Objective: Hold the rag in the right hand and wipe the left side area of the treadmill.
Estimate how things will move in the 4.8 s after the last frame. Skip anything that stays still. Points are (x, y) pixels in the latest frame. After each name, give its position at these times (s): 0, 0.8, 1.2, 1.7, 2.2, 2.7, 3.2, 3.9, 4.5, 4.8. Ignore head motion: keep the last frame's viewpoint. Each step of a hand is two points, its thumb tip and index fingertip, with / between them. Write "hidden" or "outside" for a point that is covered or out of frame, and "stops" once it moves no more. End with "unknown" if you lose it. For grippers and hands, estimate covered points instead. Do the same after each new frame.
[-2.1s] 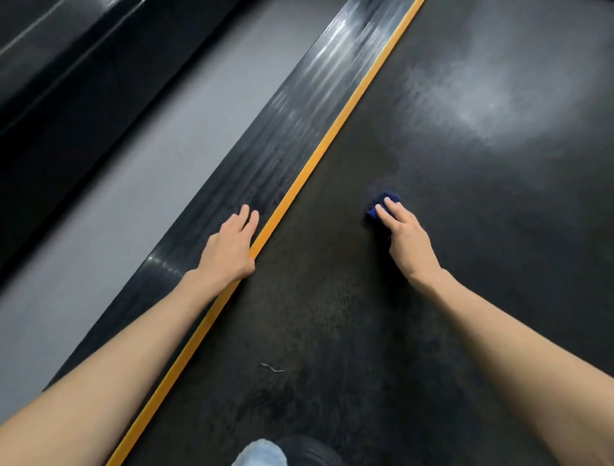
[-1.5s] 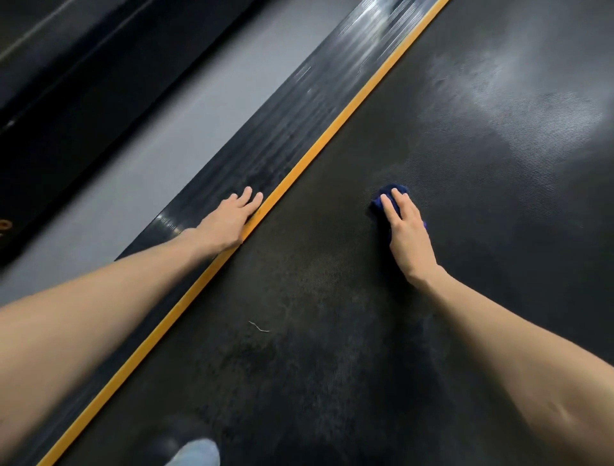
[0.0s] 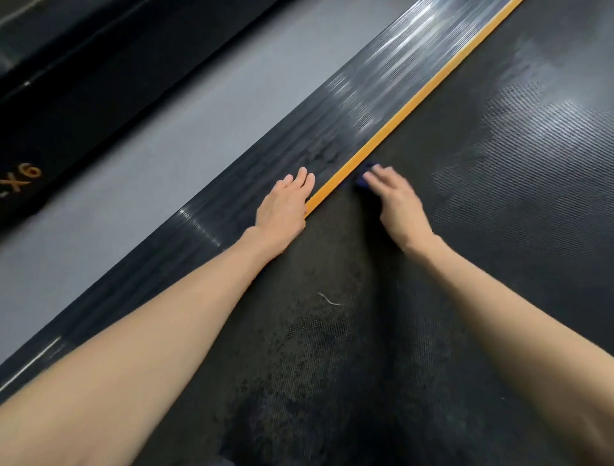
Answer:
blue cleaning rag: (369, 178) (303, 250) (312, 261) (423, 221) (455, 207) (381, 185) (421, 154) (456, 168) (438, 239) (442, 242)
left hand: (302, 204)/(310, 165) (275, 228)/(294, 191) (275, 228)/(294, 188) (278, 229)/(295, 190) (278, 226)/(296, 190) (278, 224)/(295, 190) (294, 199)/(304, 185) (295, 214)/(309, 173) (294, 232)/(308, 179) (295, 229)/(312, 175)
right hand: (394, 205)/(370, 175) (339, 281)/(304, 252) (322, 290)/(296, 251) (428, 248)/(425, 215) (461, 236)/(456, 203) (393, 204)/(381, 181) (436, 183)/(425, 152) (451, 193)/(450, 167) (455, 273)/(434, 232) (450, 274)/(436, 233)

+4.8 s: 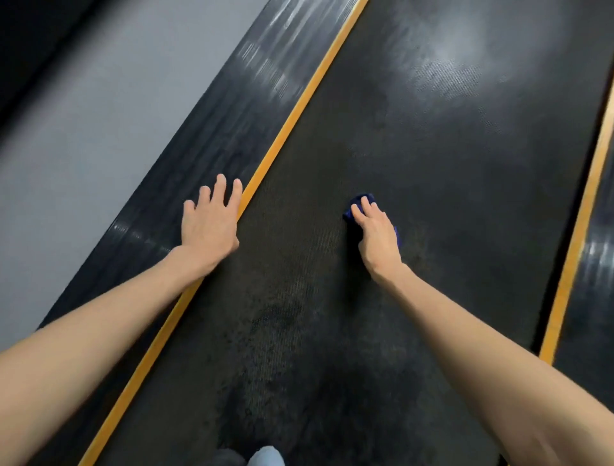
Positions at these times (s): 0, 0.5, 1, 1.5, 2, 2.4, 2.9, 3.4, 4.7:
blue cleaning rag: (365, 210) (363, 211) (363, 209) (259, 286) (253, 292) (243, 292) (269, 210) (271, 205) (368, 219)
left hand: (232, 230)/(234, 175) (226, 231)/(232, 186) (227, 228)/(233, 183) (203, 243)/(210, 215) (200, 259)/(201, 225) (209, 251)/(209, 211) (205, 255)/(210, 205) (204, 254)/(210, 208) (189, 268)/(193, 226)
right hand: (375, 236)/(358, 203) (371, 232)/(360, 205) (369, 231)/(358, 203) (270, 298)/(250, 282) (278, 302)/(251, 289) (260, 314)/(227, 300) (286, 236)/(257, 218) (304, 227)/(265, 209) (381, 249)/(371, 216)

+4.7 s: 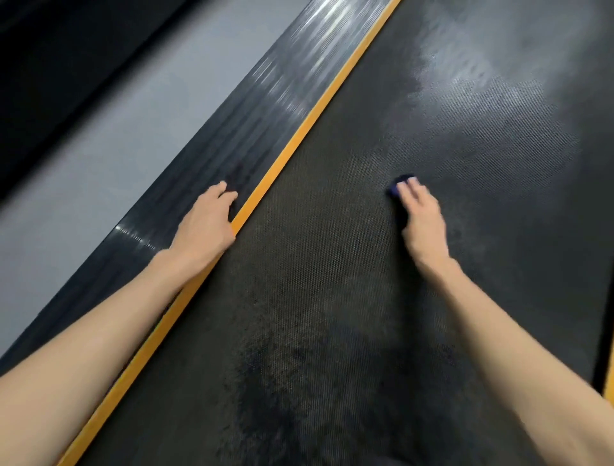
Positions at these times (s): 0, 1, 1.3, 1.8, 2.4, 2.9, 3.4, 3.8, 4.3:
blue cleaning rag: (403, 188) (239, 283) (279, 236) (377, 211) (335, 266) (332, 243) (377, 178) (338, 164) (286, 223)
left hand: (222, 223)/(229, 184) (206, 253)/(222, 208) (201, 252)/(225, 207) (222, 253)/(222, 224) (222, 236)/(229, 234) (221, 236)/(225, 230) (213, 263)/(228, 204) (210, 258)/(229, 200) (212, 257)/(227, 200)
right hand: (417, 219)/(406, 186) (259, 292)/(236, 284) (287, 269)/(268, 234) (375, 241)/(368, 213) (343, 294)/(318, 266) (344, 275)/(320, 251) (379, 201)/(373, 167) (361, 190)/(337, 158) (284, 242)/(265, 218)

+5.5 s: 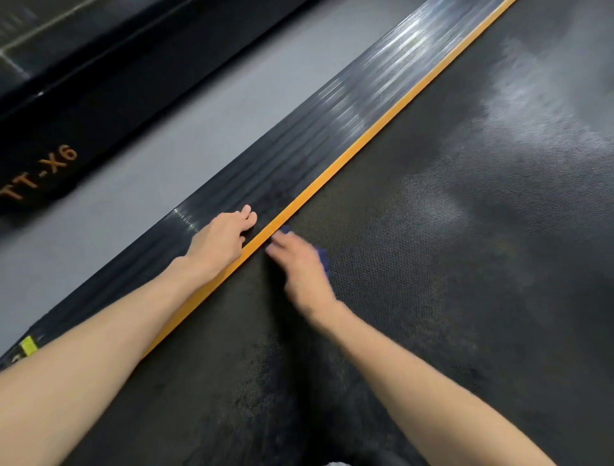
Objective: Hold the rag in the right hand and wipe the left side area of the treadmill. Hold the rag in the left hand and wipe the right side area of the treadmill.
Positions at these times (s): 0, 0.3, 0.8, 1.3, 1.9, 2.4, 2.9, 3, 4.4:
blue cleaning rag: (299, 249) (340, 208) (425, 223) (466, 256) (574, 340) (554, 318) (536, 292) (525, 226) outside
left hand: (240, 234)/(255, 206) (236, 235)/(250, 211) (345, 219)/(379, 176) (479, 244)/(471, 212) (538, 372)/(590, 376) (516, 314)/(555, 335) (509, 293)/(530, 302) (502, 228)/(531, 233) (610, 297)/outside
right hand: (293, 268)/(279, 256) (351, 225)/(337, 204) (435, 251)/(420, 213) (519, 235)/(501, 221) outside outside outside outside outside

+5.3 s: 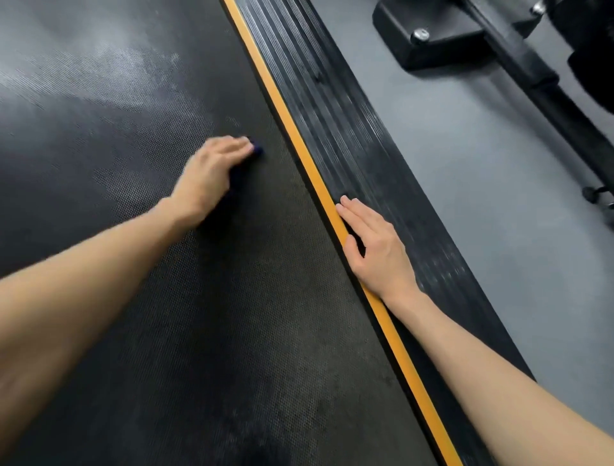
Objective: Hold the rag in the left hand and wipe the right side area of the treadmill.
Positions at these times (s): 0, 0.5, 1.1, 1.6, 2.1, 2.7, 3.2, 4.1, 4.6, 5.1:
blue cleaning rag: (244, 154) (224, 131) (221, 125) (250, 147) (259, 140) (252, 141) (255, 140) (282, 264) (313, 313) (263, 259)
left hand: (222, 163)/(248, 144) (198, 143)/(225, 122) (211, 117)/(214, 87) (245, 150)/(254, 129) (240, 140)/(261, 132) (222, 136)/(252, 119) (241, 145)/(255, 137) (271, 288)/(297, 239) (322, 341)/(319, 291) (265, 276)/(256, 238)
right hand: (347, 231)/(339, 201) (346, 232)/(338, 202) (346, 233)/(339, 202) (346, 233)/(339, 202) (346, 232)/(339, 201) (346, 231)/(338, 201) (346, 232)/(338, 201) (347, 234)/(340, 200) (366, 259)/(359, 225) (364, 265)/(361, 231)

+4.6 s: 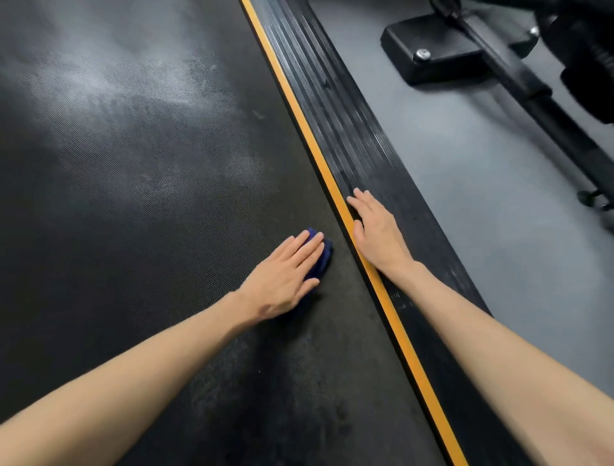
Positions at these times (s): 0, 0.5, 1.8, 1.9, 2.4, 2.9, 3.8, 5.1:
blue cleaning rag: (312, 258) (275, 219) (278, 234) (280, 234) (292, 229) (286, 202) (319, 261) (313, 301)
left hand: (318, 276)/(318, 243) (276, 233)/(270, 202) (262, 227)/(273, 223) (268, 232)/(273, 223) (284, 236)/(292, 222) (269, 208)/(283, 186) (325, 281)/(349, 270) (310, 315)/(335, 308)
right hand: (357, 219)/(352, 192) (355, 224)/(354, 198) (357, 223)/(353, 198) (357, 223)/(352, 199) (357, 223)/(353, 198) (367, 227)/(364, 201) (370, 236)/(368, 211) (371, 237)/(367, 211)

